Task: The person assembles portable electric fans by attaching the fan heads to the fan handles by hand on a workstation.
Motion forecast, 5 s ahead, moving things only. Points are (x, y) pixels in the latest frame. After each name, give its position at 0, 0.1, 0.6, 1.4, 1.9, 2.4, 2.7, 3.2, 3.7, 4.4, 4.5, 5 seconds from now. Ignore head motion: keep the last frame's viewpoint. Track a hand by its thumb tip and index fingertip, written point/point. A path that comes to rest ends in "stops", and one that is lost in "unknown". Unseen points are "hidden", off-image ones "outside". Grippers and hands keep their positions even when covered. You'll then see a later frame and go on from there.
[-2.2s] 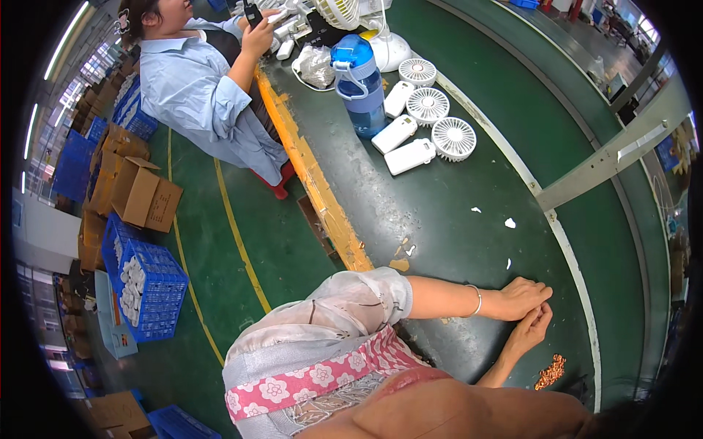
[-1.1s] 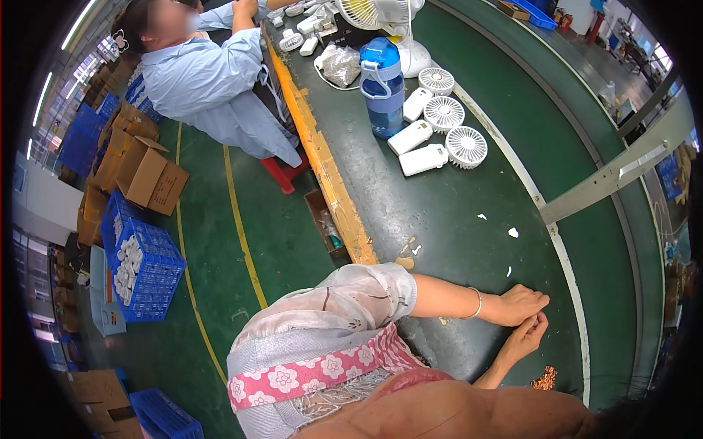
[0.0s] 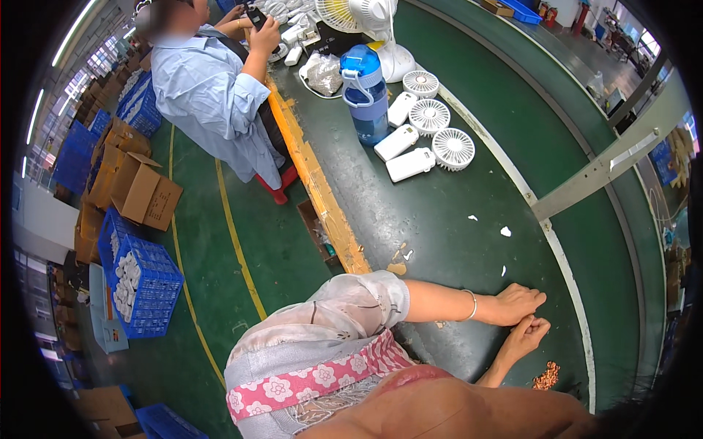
right hand: (532, 316)/(529, 326) (532, 317)/(530, 323) (531, 318)/(531, 320) (530, 315)/(532, 314) stops

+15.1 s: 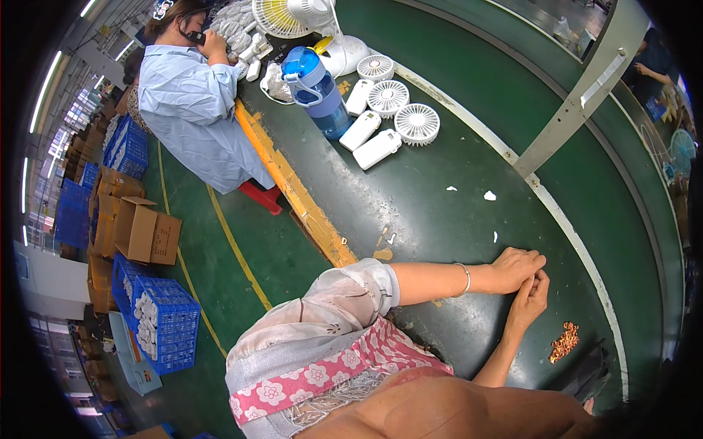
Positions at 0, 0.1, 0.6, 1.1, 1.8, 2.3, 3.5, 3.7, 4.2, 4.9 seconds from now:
right hand: (531, 275)/(534, 271) (531, 275)/(534, 271) (531, 275)/(534, 271) (532, 275)/(535, 271) (522, 270)/(529, 265) (523, 270)/(530, 266) (524, 269)/(530, 265) (523, 268)/(528, 264) (522, 264)/(528, 260) (518, 263)/(527, 256)

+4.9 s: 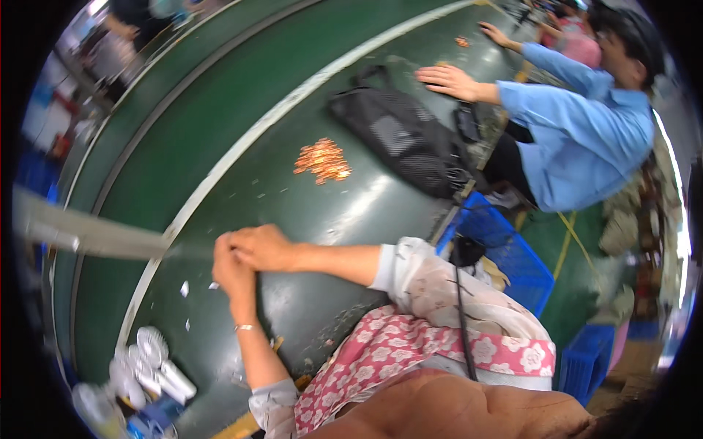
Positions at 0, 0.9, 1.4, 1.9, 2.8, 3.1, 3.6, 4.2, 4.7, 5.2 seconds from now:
left hand: (239, 248)/(232, 238) (230, 249)/(220, 240) (232, 247)/(225, 243) (230, 248)/(224, 252) (230, 247)/(224, 248) (232, 247)/(223, 243) (228, 250)/(222, 251) (228, 250)/(220, 250) (226, 251)/(216, 243) (248, 245)/(240, 248)
right hand: (234, 256)/(227, 245) (228, 257)/(229, 242) (227, 257)/(230, 246) (226, 257)/(232, 246) (225, 258)/(228, 246) (224, 256)/(227, 245) (223, 256)/(230, 246) (224, 260)/(228, 248) (218, 260)/(216, 248) (238, 235)/(234, 225)

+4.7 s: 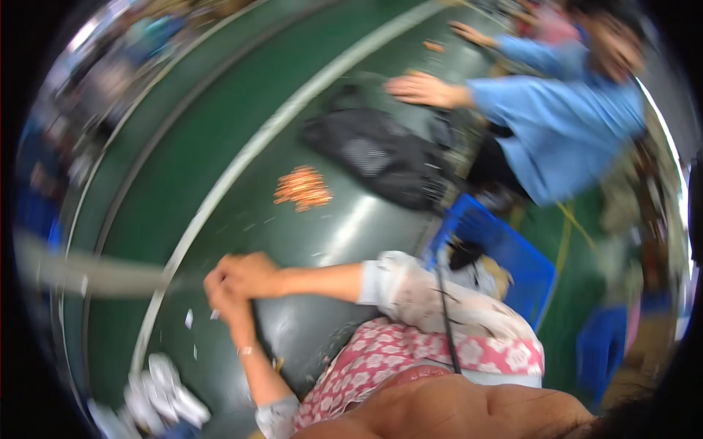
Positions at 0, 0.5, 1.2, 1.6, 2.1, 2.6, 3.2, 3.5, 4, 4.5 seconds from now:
white handheld fan: (161, 401) (161, 401) (161, 401) (161, 401) (161, 401) (161, 401) (164, 385) (160, 386) (166, 403) (177, 389)
left hand: (235, 273)/(225, 266) (256, 267)/(248, 270) (283, 279)/(277, 283) (279, 286)/(265, 284) (248, 324)/(241, 318) (213, 366)/(204, 368) (177, 376)/(167, 383) (168, 379)/(157, 388) (168, 403)/(162, 384) (178, 390)/(174, 368)
right hand: (228, 282)/(226, 271) (245, 258)/(242, 248) (238, 252)/(236, 242) (238, 261)/(235, 255) (247, 255)/(246, 251) (247, 272)/(235, 263) (250, 271)/(239, 265) stops

